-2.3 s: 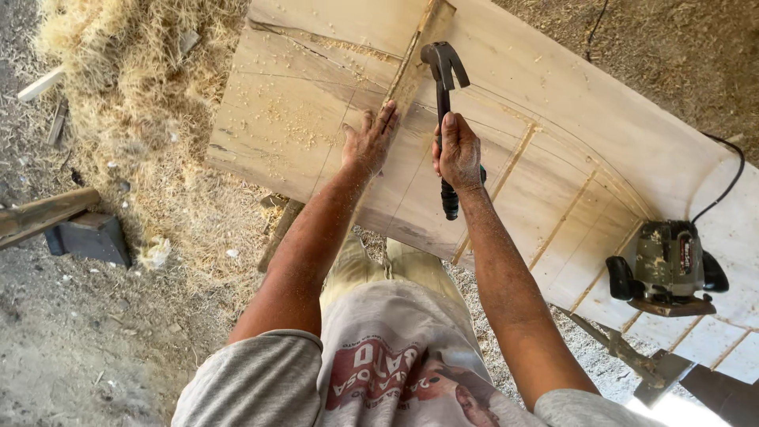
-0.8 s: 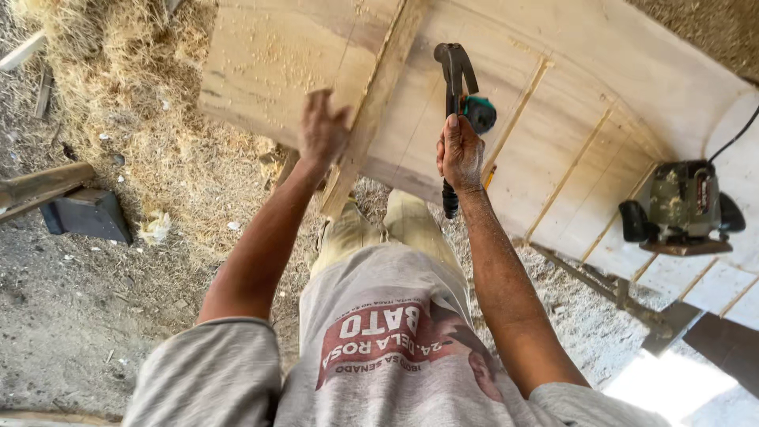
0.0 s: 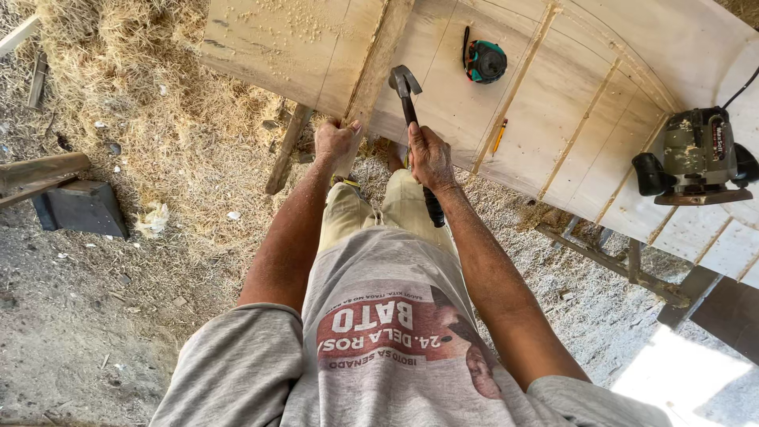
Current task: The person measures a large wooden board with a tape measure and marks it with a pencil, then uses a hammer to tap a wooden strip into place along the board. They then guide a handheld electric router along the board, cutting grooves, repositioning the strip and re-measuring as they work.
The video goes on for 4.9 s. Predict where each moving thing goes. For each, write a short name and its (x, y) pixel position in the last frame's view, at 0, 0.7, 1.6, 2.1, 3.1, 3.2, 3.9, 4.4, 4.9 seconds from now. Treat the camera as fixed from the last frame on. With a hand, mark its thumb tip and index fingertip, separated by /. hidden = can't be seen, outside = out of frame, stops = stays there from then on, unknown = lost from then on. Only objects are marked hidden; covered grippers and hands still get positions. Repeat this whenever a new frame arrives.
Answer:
black claw hammer: (414, 128) (391, 161) (433, 172) (518, 167) (592, 150) (595, 150) (593, 164) stops
long wooden strip: (382, 53) (384, 51) (386, 40) (388, 26) stops
handheld electric router: (697, 154) (697, 154) (697, 154) (697, 154) (697, 154) (697, 154) (697, 154) (670, 149) (671, 132)
short orange pencil: (498, 136) (498, 136) (498, 136) (498, 136) hidden hidden (576, 151) (571, 159) (571, 159)
left hand: (360, 119)/(350, 126) (361, 118)/(338, 118) (355, 117)/(313, 108) (468, 138)/(453, 85) (478, 145)/(467, 110) (482, 139)/(471, 110) (553, 143)/(537, 127) (614, 149)/(597, 165) (608, 150)/(582, 141)
right hand: (411, 124)/(411, 149) (398, 158)/(397, 175) (433, 165)/(435, 174) (502, 175)/(515, 178) (562, 162)/(571, 164) (557, 164)/(566, 164) (680, 169)/(683, 171) (676, 145)/(689, 147) (678, 134)/(677, 125)

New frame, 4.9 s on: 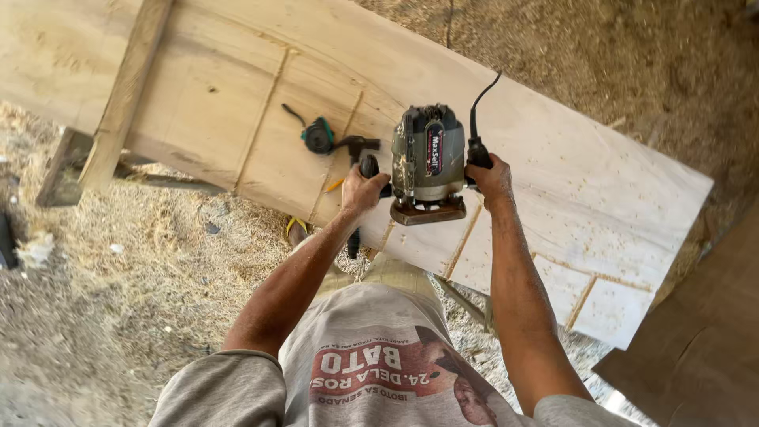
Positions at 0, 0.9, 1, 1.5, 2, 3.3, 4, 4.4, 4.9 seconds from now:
handheld electric router: (428, 160) (232, 69) (228, 60) (208, 11) outside outside outside stops
left hand: (385, 179)/(368, 172) (226, 123)/(208, 107) (221, 115)/(201, 97) (213, 73)/(190, 60) (217, 63)/(194, 55) (216, 59)/(196, 53) (215, 57)/(196, 54) (211, 54)/(194, 53) (209, 53)/(193, 53)
right hand: (466, 168)/(471, 161) (278, 42)/(283, 29) (272, 29)/(275, 16) outside outside outside outside stops

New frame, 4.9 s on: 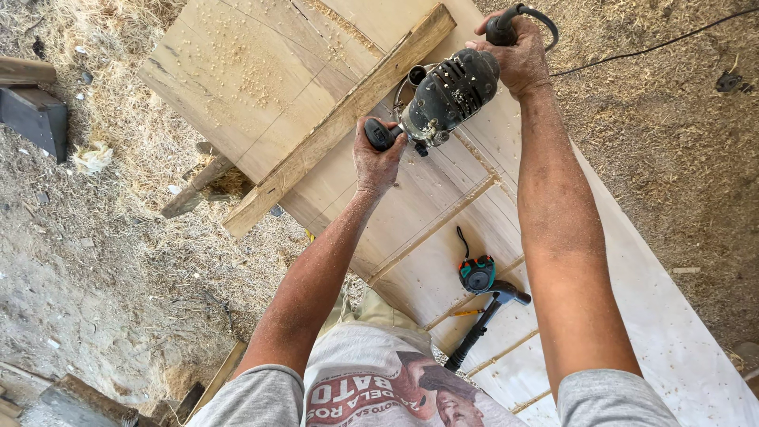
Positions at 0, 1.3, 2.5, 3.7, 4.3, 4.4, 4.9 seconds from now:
handheld electric router: (448, 97) (449, 99) (447, 98) (453, 109) (450, 115) (447, 117) (434, 125)
left hand: (405, 135)/(388, 128) (405, 134)/(387, 127) (404, 133)/(385, 127) (407, 138)/(390, 129) (402, 143)/(383, 133) (400, 144)/(381, 134) (389, 150)/(368, 132)
right hand: (470, 45)/(479, 33) (471, 50)/(479, 39) (468, 47)/(478, 40) (475, 53)/(487, 51) (473, 65)/(484, 62) (471, 67)/(482, 64) (454, 77)/(468, 70)

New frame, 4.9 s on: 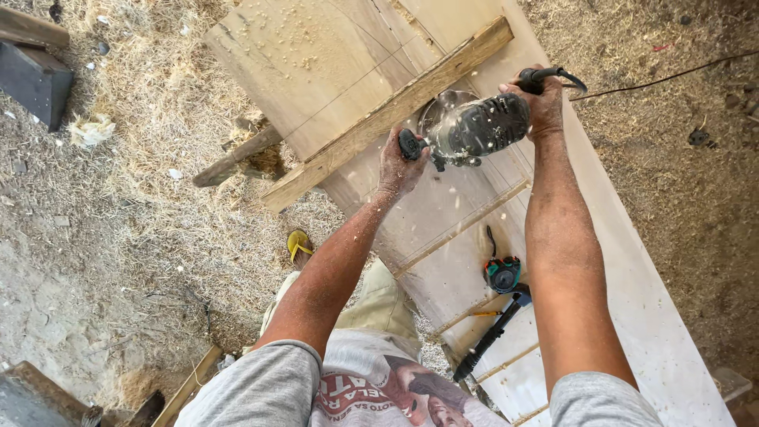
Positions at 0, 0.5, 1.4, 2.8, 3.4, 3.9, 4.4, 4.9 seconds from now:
handheld electric router: (478, 127) (453, 143) (386, 189) (285, 254) (436, 310) (555, 399) (569, 394) (582, 416)
left hand: (431, 146)/(413, 126) (410, 160)/(396, 145) (358, 197)/(344, 180) (269, 249)/(252, 240) (403, 279)/(381, 246) (529, 372)/(510, 358) (544, 370)/(530, 345) (516, 284)/(503, 264)
right hand: (502, 85)/(516, 80) (479, 101)/(492, 98) (417, 137)/(428, 137) (312, 207)/(317, 195) (478, 296)/(476, 299) (570, 404)/(563, 409) (574, 402)/(564, 416) (590, 301)/(595, 304)

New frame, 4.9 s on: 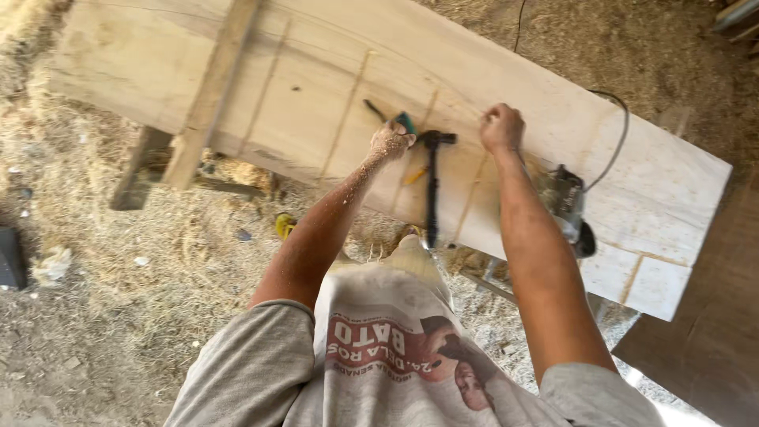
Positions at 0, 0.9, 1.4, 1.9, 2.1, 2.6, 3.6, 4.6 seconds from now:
black claw hammer: (432, 184) (432, 184) (432, 184) (432, 184) (432, 184) (430, 179) (219, 94) (281, 53)
long wooden strip: (219, 71) (224, 60) (235, 69) (225, 61) (225, 61) (225, 61) (223, 68) (235, 42)
left hand: (418, 135)/(403, 130) (235, 123)/(203, 107) (248, 166)/(216, 146) (293, 147)/(284, 117) (342, 173)/(346, 141) (388, 179)/(392, 143) (235, 126)/(195, 101) (273, 77)/(234, 43)
right hand: (477, 105)/(482, 104) (246, 118)/(254, 116) (220, 138)/(236, 132) (346, 134)/(359, 130) (405, 164)/(434, 161) (420, 192)/(438, 196) (217, 92)/(207, 92) (268, 35)/(270, 44)

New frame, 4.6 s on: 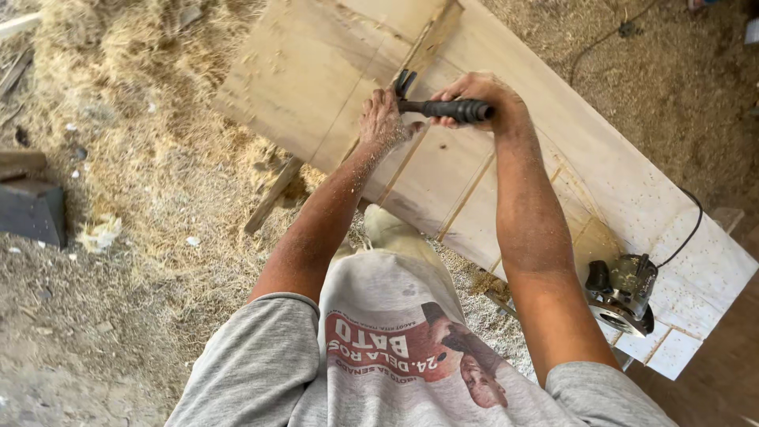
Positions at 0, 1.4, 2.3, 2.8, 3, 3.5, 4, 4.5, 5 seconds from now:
black claw hammer: (436, 108) (426, 95) (412, 68) (393, 169) (374, 167) (350, 202) (349, 198) (336, 176) (313, 177)
long wooden strip: (397, 90) (401, 76) (376, 77) (278, 168) (245, 208) (229, 266) (286, 266) (308, 271) (296, 272)
left hand: (421, 128)/(390, 86) (423, 78)/(419, 49) (374, 117)/(363, 79) (299, 152)/(301, 130) (277, 182)/(277, 159) (255, 223)/(246, 210) (272, 245)/(272, 240) (280, 238)/(302, 245) (279, 248)/(293, 254)

